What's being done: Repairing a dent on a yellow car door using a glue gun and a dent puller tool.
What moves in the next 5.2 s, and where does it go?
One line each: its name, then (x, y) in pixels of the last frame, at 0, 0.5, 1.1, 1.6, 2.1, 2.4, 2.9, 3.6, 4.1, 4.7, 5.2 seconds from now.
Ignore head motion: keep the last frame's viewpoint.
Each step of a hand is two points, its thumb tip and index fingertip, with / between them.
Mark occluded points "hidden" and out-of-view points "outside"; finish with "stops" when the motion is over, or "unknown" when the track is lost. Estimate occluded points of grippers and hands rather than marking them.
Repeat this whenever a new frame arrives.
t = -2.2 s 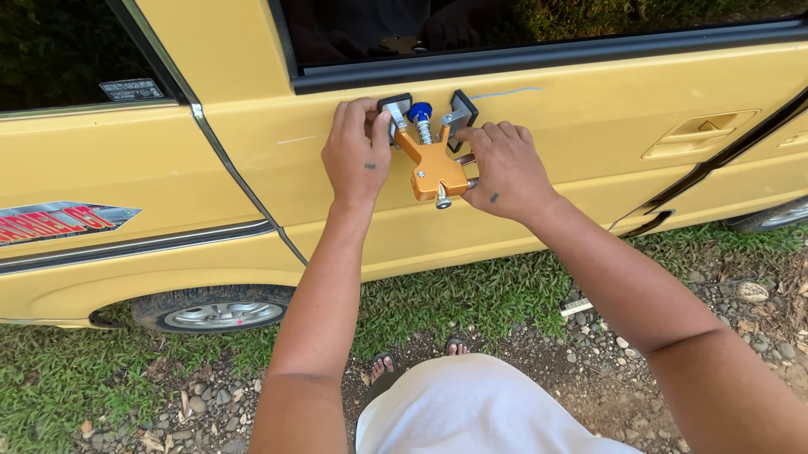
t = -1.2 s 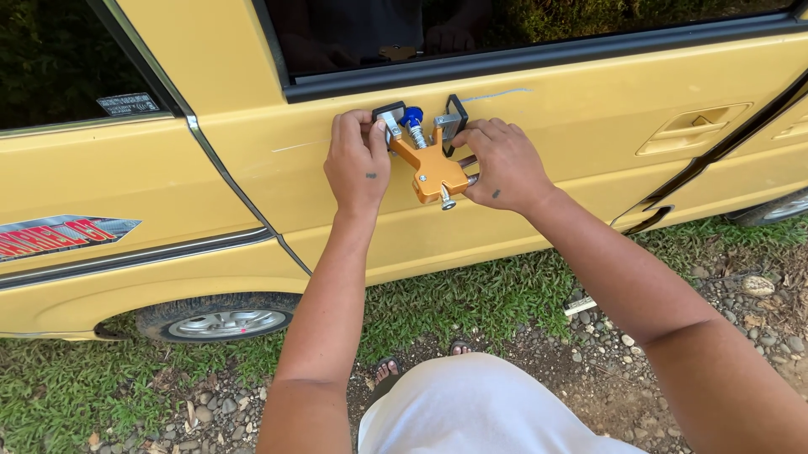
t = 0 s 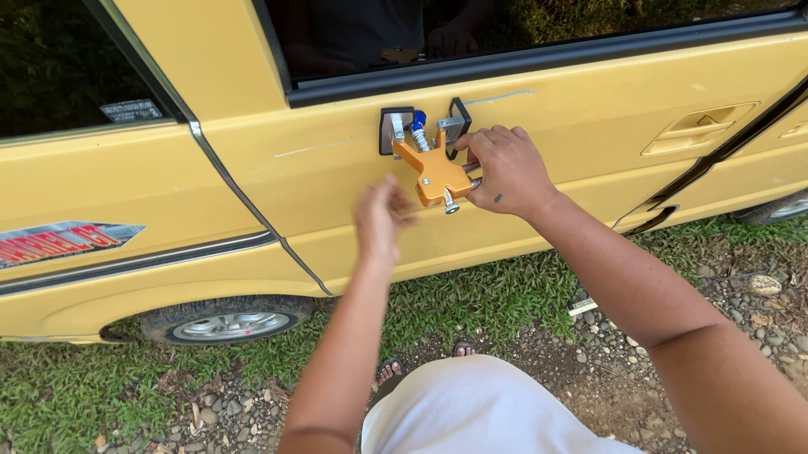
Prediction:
left hand: (386, 176)/(391, 185) (382, 137)/(372, 122) (383, 129)/(375, 127) (382, 131)/(372, 131) (385, 131)/(375, 130) (386, 132)/(377, 131) (390, 139)/(381, 138) (391, 137)/(381, 137) (387, 135)/(379, 134) stops
right hand: (474, 183)/(462, 151) (473, 184)/(463, 150) (475, 185)/(464, 147) (474, 193)/(464, 123) (468, 201)/(465, 123) (468, 200)/(468, 122) (472, 196)/(476, 111) (469, 205)/(478, 116) (466, 204)/(472, 118) (469, 199)/(463, 116) (470, 195)/(455, 117)

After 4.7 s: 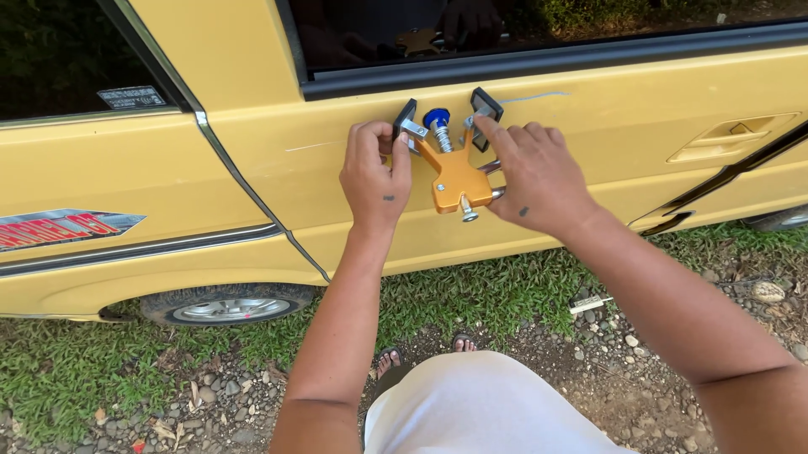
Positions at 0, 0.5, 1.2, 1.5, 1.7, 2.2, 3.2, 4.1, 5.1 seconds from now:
left hand: (401, 134)/(391, 133) (400, 133)/(389, 128) (411, 158)/(429, 158) (404, 148)/(428, 152) (412, 143)/(437, 148) (486, 198)/(480, 182) (478, 187)/(479, 184) (465, 197)/(467, 190) (470, 186)/(455, 165)
right hand: (484, 202)/(482, 115) (485, 198)/(475, 116) (482, 198)/(475, 107) (483, 198)/(473, 111) (483, 199)/(477, 105) (489, 201)/(480, 102) (487, 117)/(486, 101) (485, 126)/(489, 117) (472, 110)/(478, 101)

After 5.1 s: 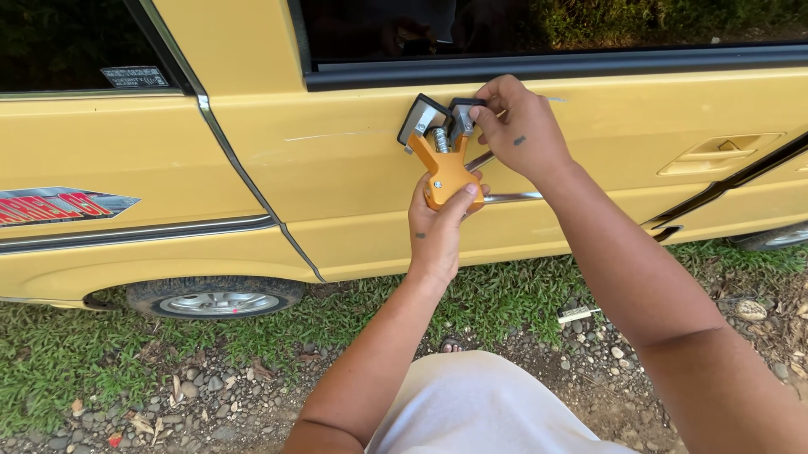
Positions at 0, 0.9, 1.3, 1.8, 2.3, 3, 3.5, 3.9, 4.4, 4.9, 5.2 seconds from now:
orange dent puller tool: (449, 175) (447, 177) (450, 166) stops
small silver knob nut: hidden (456, 214) (460, 198) stops
left hand: (469, 186)/(455, 164) (460, 185)/(447, 161) (434, 167)/(439, 156) (394, 130)/(387, 101) (396, 107)/(422, 95) (400, 159)/(396, 145) (403, 159)/(403, 133) (410, 178)/(407, 162) (425, 190)/(436, 180) stops
right hand: (474, 111)/(480, 102) (481, 201)/(479, 144) (491, 174)/(501, 164) (490, 171)/(505, 169) (489, 171)/(505, 168) (493, 170)/(508, 170) (495, 174)/(508, 172) (498, 174)/(509, 169) (496, 178)/(509, 173) stops

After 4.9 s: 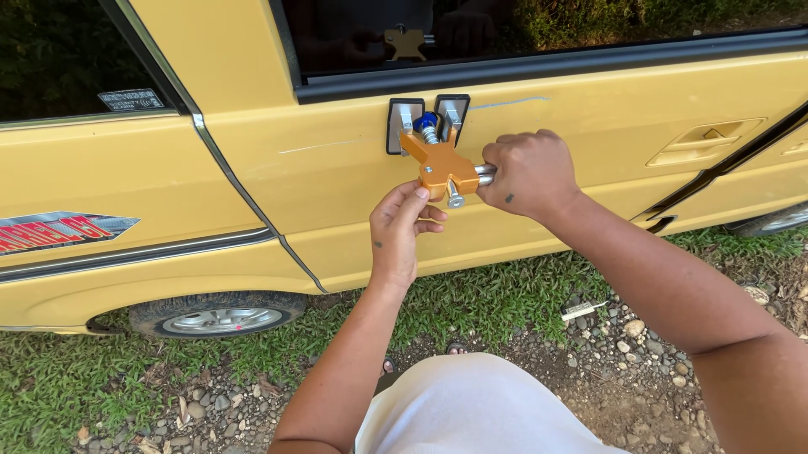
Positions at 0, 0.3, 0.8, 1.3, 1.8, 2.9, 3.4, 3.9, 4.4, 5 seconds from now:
orange dent puller tool: (444, 166) (445, 165) (444, 166) (445, 165) (444, 166) (443, 166) (442, 166) (442, 170) (444, 169) (436, 246)
small silver knob nut: (454, 198) (455, 198) (454, 198) (459, 199) (454, 202) hidden (414, 206) hidden hidden hidden
left hand: (421, 191)/(432, 182) (415, 190)/(430, 181) (417, 172)/(440, 174) (445, 200)/(461, 209) (441, 195)/(463, 209) (447, 226)/(451, 220) (402, 186)/(424, 185) (413, 137)/(432, 134) (421, 138)/(431, 136) (415, 211)/(431, 202)
right hand: (488, 177)/(501, 171) (487, 180)/(503, 174) (488, 177)/(503, 173) (487, 178)/(503, 171) (487, 179)/(502, 173) (489, 179)/(501, 173) (488, 177)/(501, 172) (486, 182)/(499, 175) (482, 186)/(499, 179) (470, 272)/(484, 254)

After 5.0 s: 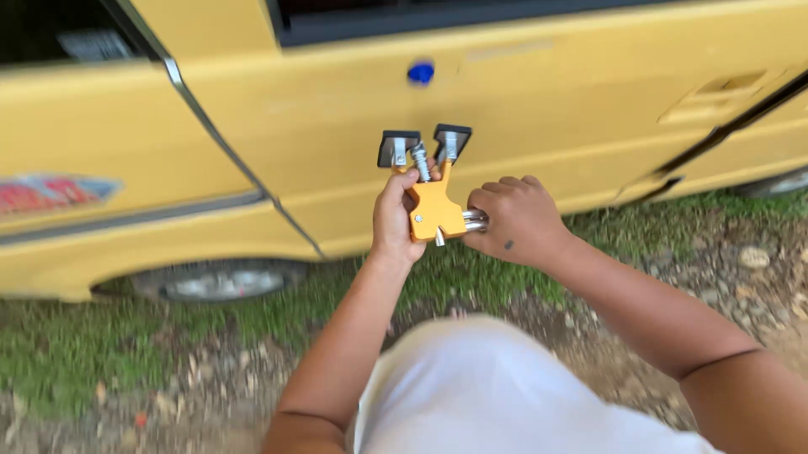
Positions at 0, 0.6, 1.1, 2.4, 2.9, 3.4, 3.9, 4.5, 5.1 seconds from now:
orange dent puller tool: (433, 209) (481, 293) (478, 281) outside hidden hidden outside outside outside
left hand: (412, 174)/(429, 164) (470, 255)/(490, 243) (464, 244)/(482, 236) outside unknown
right hand: (467, 235)/(483, 217) (545, 194)/(531, 188) (488, 219)/(478, 217) (447, 123)/(429, 74) outside outside outside outside outside

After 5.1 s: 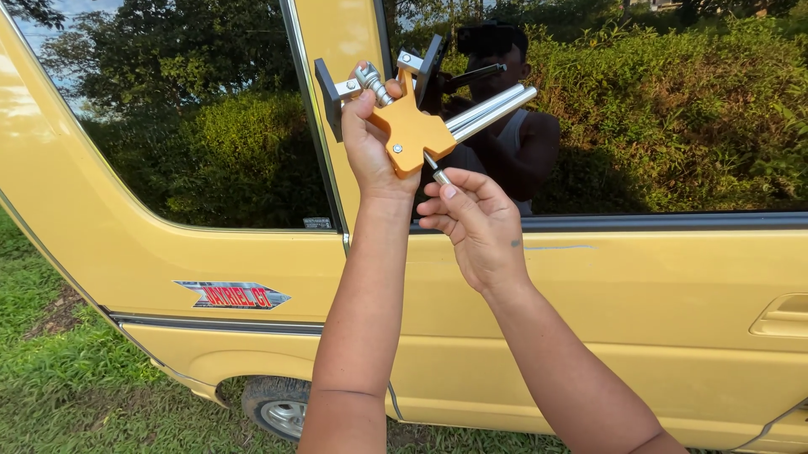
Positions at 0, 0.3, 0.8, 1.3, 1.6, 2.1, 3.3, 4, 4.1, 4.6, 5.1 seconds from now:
orange dent puller tool: (413, 130) (410, 131) (413, 217) (428, 283) (416, 315) (427, 387) (432, 340) (435, 313) stops
small silver knob nut: (441, 178) (443, 195) (469, 238) (463, 271) (459, 290) (454, 322) hidden (459, 368) stops
left hand: (367, 95)/(366, 63) (364, 96)/(362, 64) (374, 183)/(379, 153) (398, 246)/(412, 219) (392, 279)/(410, 259) (411, 345)/(436, 322) (411, 310)/(419, 291) (409, 287)/(411, 262) (409, 286)/(409, 259) (408, 289)/(409, 263) (405, 293)/(411, 270)
right hand: (450, 189)/(446, 175) (460, 195)/(450, 181) (476, 228)/(468, 230) (445, 216)/(433, 235) (432, 249)/(427, 252) (446, 340)/(441, 343) (507, 378)/(504, 376) (454, 345)/(446, 350) (454, 341)/(447, 348) (456, 343)/(452, 352) (465, 344)/(451, 350)

